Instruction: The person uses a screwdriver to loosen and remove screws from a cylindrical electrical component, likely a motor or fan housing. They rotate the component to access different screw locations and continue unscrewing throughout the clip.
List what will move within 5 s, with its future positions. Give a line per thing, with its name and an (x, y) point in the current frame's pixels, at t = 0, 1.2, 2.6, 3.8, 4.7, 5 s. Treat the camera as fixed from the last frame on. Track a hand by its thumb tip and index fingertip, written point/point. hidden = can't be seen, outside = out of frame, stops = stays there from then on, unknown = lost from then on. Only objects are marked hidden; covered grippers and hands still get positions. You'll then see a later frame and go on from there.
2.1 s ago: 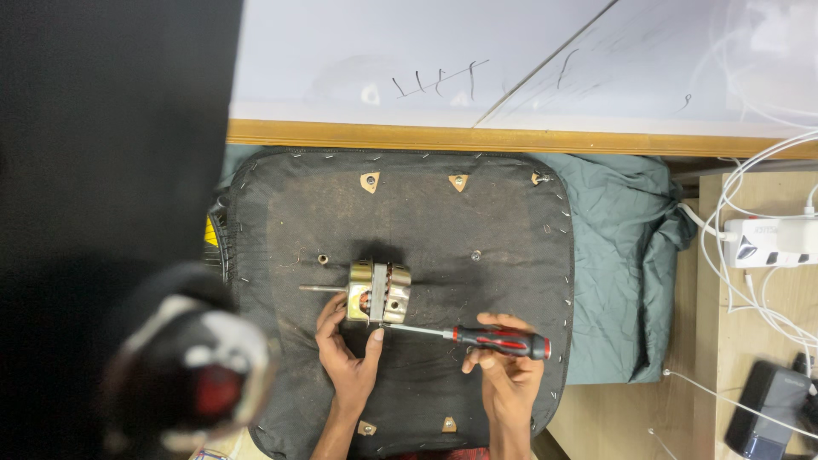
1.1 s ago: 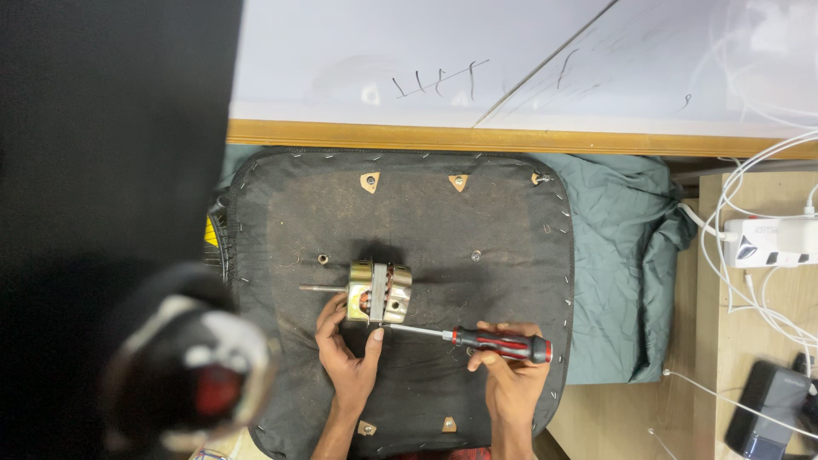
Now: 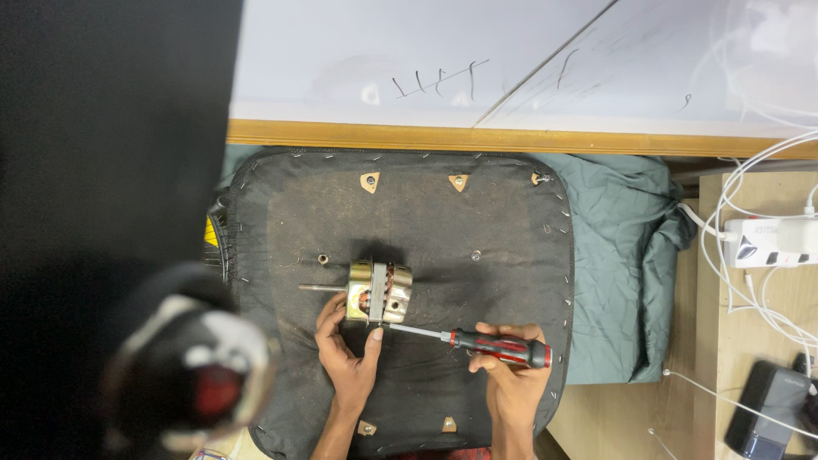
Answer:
left hand: (378, 328)/(343, 309) (378, 327)/(343, 309) (401, 319)/(339, 292) (408, 313)/(347, 282) stops
right hand: (482, 351)/(504, 330) (481, 354)/(498, 328) (486, 342)/(499, 314) (487, 340)/(504, 314) (483, 348)/(503, 326) (482, 347)/(498, 327)

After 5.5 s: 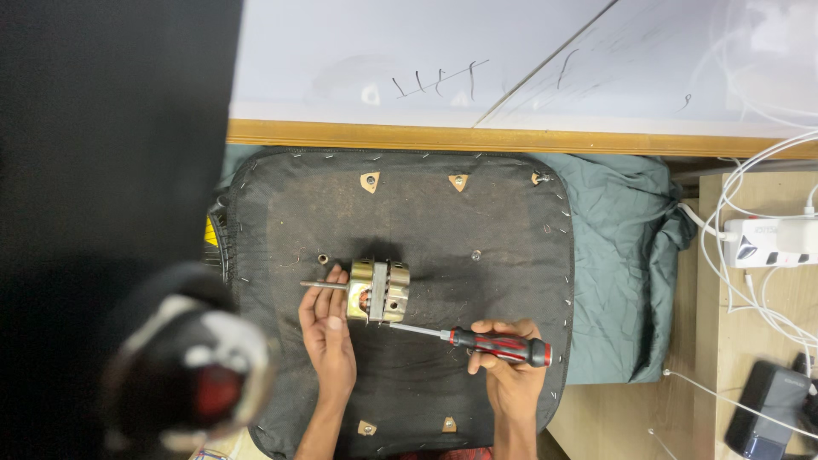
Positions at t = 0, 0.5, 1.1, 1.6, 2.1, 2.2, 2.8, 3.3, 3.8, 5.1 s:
red and black screwdriver: (468, 339) (468, 339) (470, 329) (463, 326) (466, 334) (466, 332) (465, 323) (482, 328) (479, 313) (469, 278)
left hand: (341, 315)/(323, 280) (344, 289)/(348, 278) (404, 325)/(312, 278) (396, 318)/(317, 292) (399, 318)/(340, 290) (400, 319)/(342, 290) (398, 319)/(340, 290) (396, 317)/(338, 289) (389, 320)/(334, 282) (395, 320)/(341, 287)
right hand: (483, 352)/(498, 328) (487, 354)/(505, 327) (491, 346)/(512, 313) (486, 349)/(499, 319) (482, 342)/(496, 323) (482, 340)/(498, 320) (488, 338)/(496, 312) (514, 334)/(514, 314) (528, 331)/(516, 307) (502, 296)/(514, 267)

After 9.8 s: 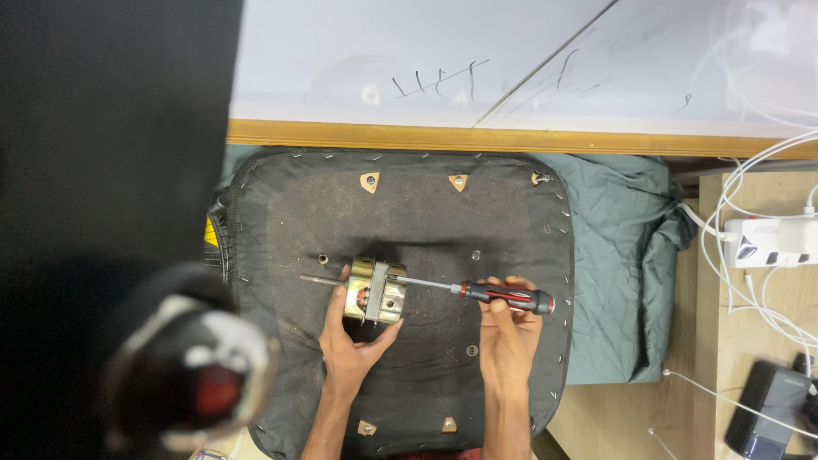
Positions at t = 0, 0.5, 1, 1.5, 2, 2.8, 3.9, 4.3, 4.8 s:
right hand: (495, 297)/(509, 273) (493, 302)/(507, 274) (487, 296)/(503, 273) (489, 299)/(503, 274) (489, 304)/(505, 275) (486, 304)/(505, 276) (482, 305)/(500, 279) (479, 307)/(501, 281) (480, 313)/(502, 283)

